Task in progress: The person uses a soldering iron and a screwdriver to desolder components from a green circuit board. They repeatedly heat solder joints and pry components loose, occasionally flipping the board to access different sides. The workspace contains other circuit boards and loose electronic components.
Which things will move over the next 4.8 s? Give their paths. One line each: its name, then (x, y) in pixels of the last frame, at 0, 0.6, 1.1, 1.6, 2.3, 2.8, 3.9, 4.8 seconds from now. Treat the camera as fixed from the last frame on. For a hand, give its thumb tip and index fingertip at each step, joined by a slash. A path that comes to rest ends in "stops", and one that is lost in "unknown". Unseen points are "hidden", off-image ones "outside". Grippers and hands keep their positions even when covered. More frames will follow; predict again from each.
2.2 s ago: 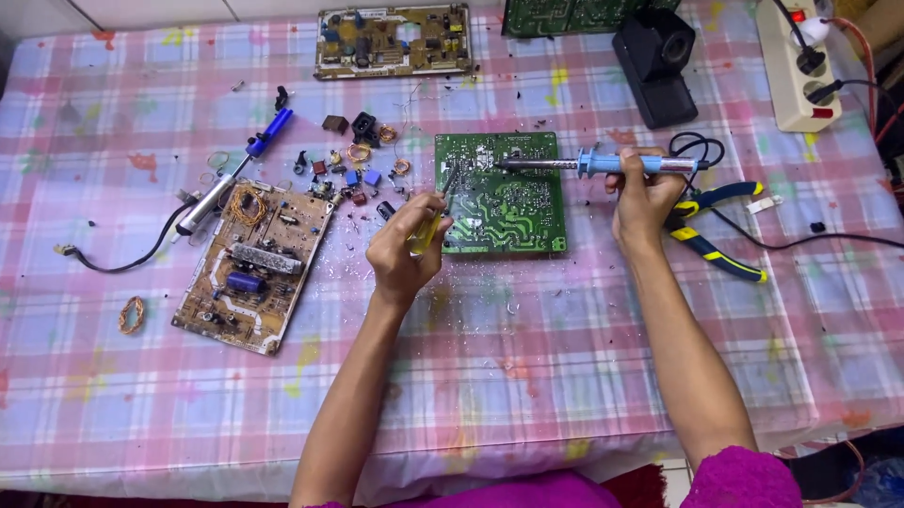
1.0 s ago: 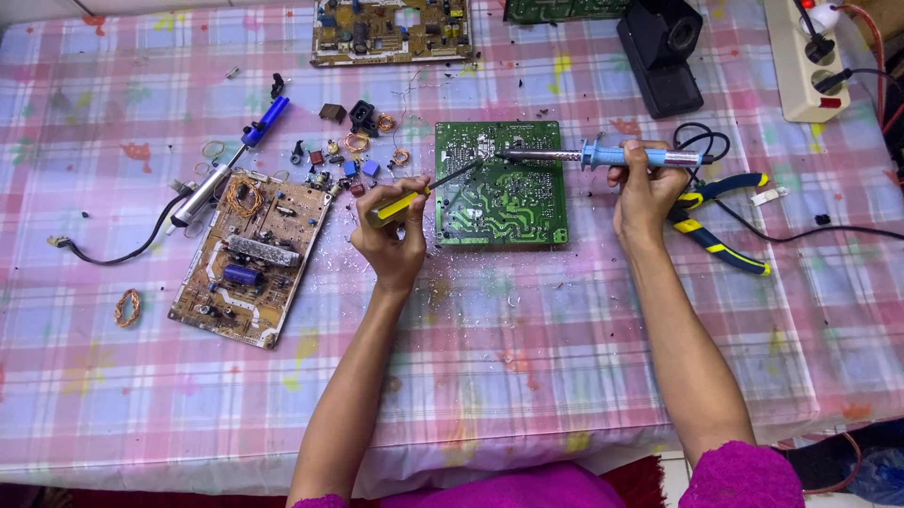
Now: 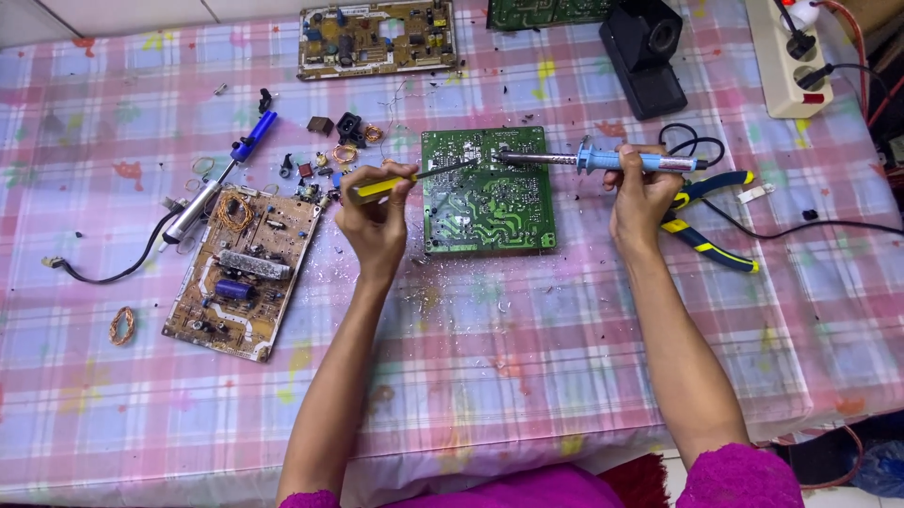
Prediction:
light blue soldering iron: (600, 159) (596, 163) (596, 163) (581, 162) (576, 150) (545, 111) (471, 93) (477, 94)
yellow-handled screwdriver: (408, 179) (402, 176) (408, 184) (406, 192) (406, 194) stops
left hand: (407, 178)/(388, 174) (396, 175)/(379, 171) (413, 179)/(394, 176) (411, 193)/(391, 190) (410, 195)/(391, 192) (411, 202)/(390, 193) stops
right hand: (624, 147)/(623, 155) (619, 149)/(616, 157) (619, 150)/(617, 157) (602, 148)/(602, 158) (590, 130)/(593, 144) (535, 95)/(546, 102) (464, 96)/(467, 91) (471, 91)/(478, 89)

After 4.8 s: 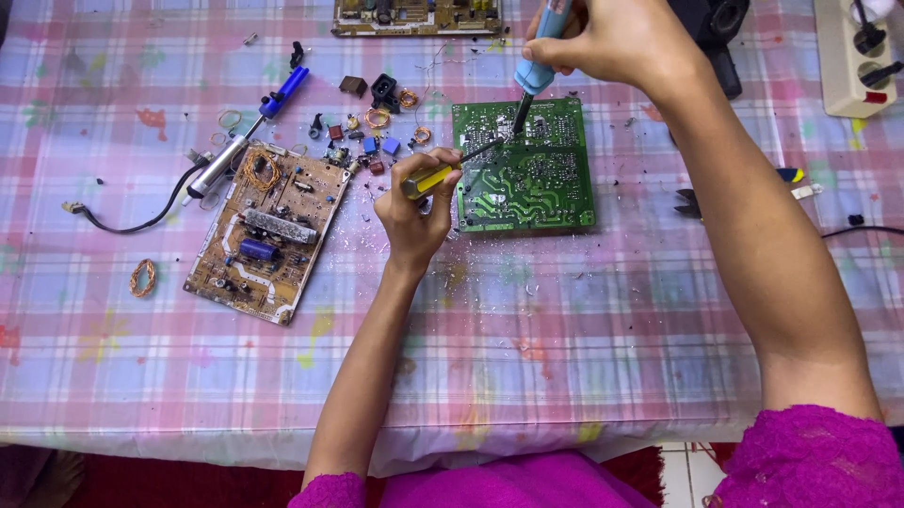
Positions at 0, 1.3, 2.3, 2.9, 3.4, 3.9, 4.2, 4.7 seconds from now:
green circuit board with brown component side: (521, 165) (539, 140) (543, 95) (540, 129) (525, 160) stops
light blue soldering iron: (538, 59) (798, 145) (808, 149) (809, 149) (693, 154) (627, 164) (628, 162) (641, 158)
yellow-handled screwdriver: (453, 167) (429, 173) (390, 102) (424, 173) (433, 239) stops
left hand: (456, 173)/(438, 163) (499, 154)/(511, 159) (463, 59)/(508, 16) (492, 167)/(498, 176) (496, 232)/(488, 239) stops
right hand: (532, 55)/(540, 54) (838, 152)/(824, 153) (850, 155)/(837, 160) (848, 155)/(836, 157) (720, 148)/(720, 148) (644, 158)/(646, 156) (649, 159)/(650, 154) (661, 156)/(664, 152)

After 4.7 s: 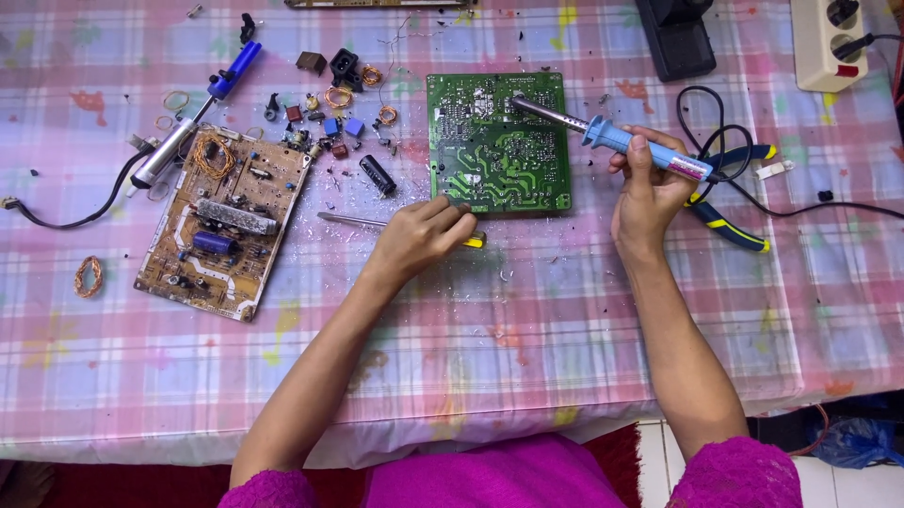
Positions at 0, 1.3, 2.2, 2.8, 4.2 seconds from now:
green circuit board with brown component side: (499, 144) (514, 151) (502, 73) (503, 77) (466, 88)
light blue soldering iron: (616, 137) (753, 104) (756, 47) (760, 55) (760, 55)
yellow-handled screwdriver: (397, 227) (396, 221) (361, 72) (371, 83) (582, 171)
left hand: (467, 215)/(465, 220) (483, 184)/(462, 203) (399, 42)/(443, 4) (427, 45)/(446, 13) (412, 28)/(419, 32)
right hand: (636, 134)/(640, 130) (779, 104)/(777, 108) (770, 48)/(779, 44) (617, 88)/(632, 58) (595, 195)/(591, 165)

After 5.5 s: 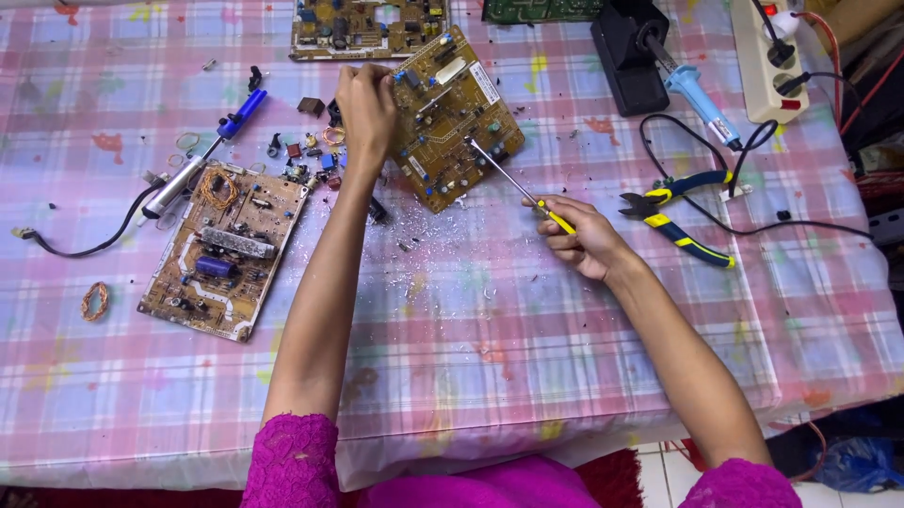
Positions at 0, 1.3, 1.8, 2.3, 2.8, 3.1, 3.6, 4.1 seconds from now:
green circuit board with brown component side: (449, 120) (451, 77) (479, 94) (472, 108) (464, 178) (459, 183) (457, 170) (458, 174)
yellow-handled screwdriver: (527, 195) (527, 197) (525, 169) (541, 178) (561, 186) (543, 190) (530, 169) (452, 203)
left hand: (386, 82)/(393, 79) (408, 49)/(412, 44) (440, 82)/(444, 73) (437, 109)/(439, 94) (445, 226)/(463, 224) (448, 246)/(461, 242) (449, 238)/(458, 215) (448, 181)/(456, 172)
right hand: (548, 203)/(523, 200) (535, 214)/(528, 192) (534, 189)/(525, 171) (548, 192)/(542, 174) (573, 199)/(567, 188) (555, 204)/(549, 194) (547, 196)/(537, 176) (581, 153)/(587, 145)

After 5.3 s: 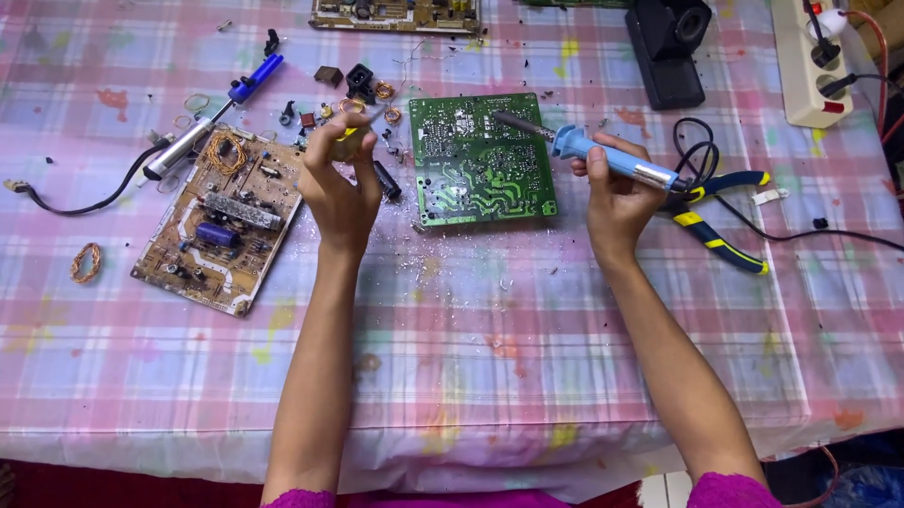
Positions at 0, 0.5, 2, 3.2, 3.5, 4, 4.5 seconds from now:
light blue soldering iron: (590, 150) (591, 152) (633, 149) (576, 155) (577, 154) (583, 148) (588, 144)
yellow-handled screwdriver: (350, 128) (366, 127) (452, 154) (458, 146) (456, 147) stops
left hand: (370, 129)/(341, 120) (369, 131)/(338, 127) (457, 164)/(435, 157) (472, 174)/(453, 169) (467, 170)/(445, 164) (461, 166)/(438, 160) (460, 164)/(437, 159)
right hand: (595, 146)/(598, 136) (593, 151)/(597, 140) (639, 139)/(642, 137) (580, 156)/(584, 142) (581, 155)/(583, 143) (589, 147)/(589, 140) (594, 141)/(595, 133)

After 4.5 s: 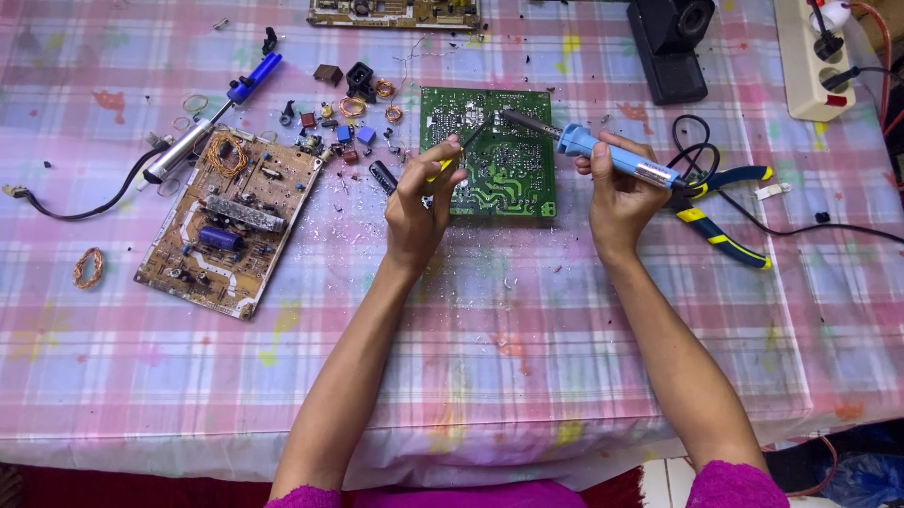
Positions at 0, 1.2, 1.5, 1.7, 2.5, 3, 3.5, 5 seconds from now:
green circuit board with brown component side: (487, 152) (487, 152) (487, 152) (490, 158) (502, 169) (497, 183) stops
light blue soldering iron: (593, 147) (600, 144) (655, 133) (655, 136) (665, 144) (672, 154) (605, 181) (571, 223)
yellow-handled screwdriver: (455, 152) (441, 148) (385, 134) (386, 150) (388, 164) (384, 172) (420, 155) (435, 162)
left hand: (464, 168)/(440, 164) (452, 164)/(429, 157) (389, 138)/(361, 127) (389, 145)/(355, 123) (387, 149)/(347, 118) (384, 150)/(354, 120) (425, 157)/(389, 144) (438, 166)/(411, 154)
right hand: (599, 142)/(600, 134) (610, 135)/(606, 131) (667, 122)/(664, 119) (675, 119)/(667, 125) (680, 124)/(673, 134) (688, 133)/(677, 142) (610, 172)/(610, 172) (567, 227)/(559, 226)

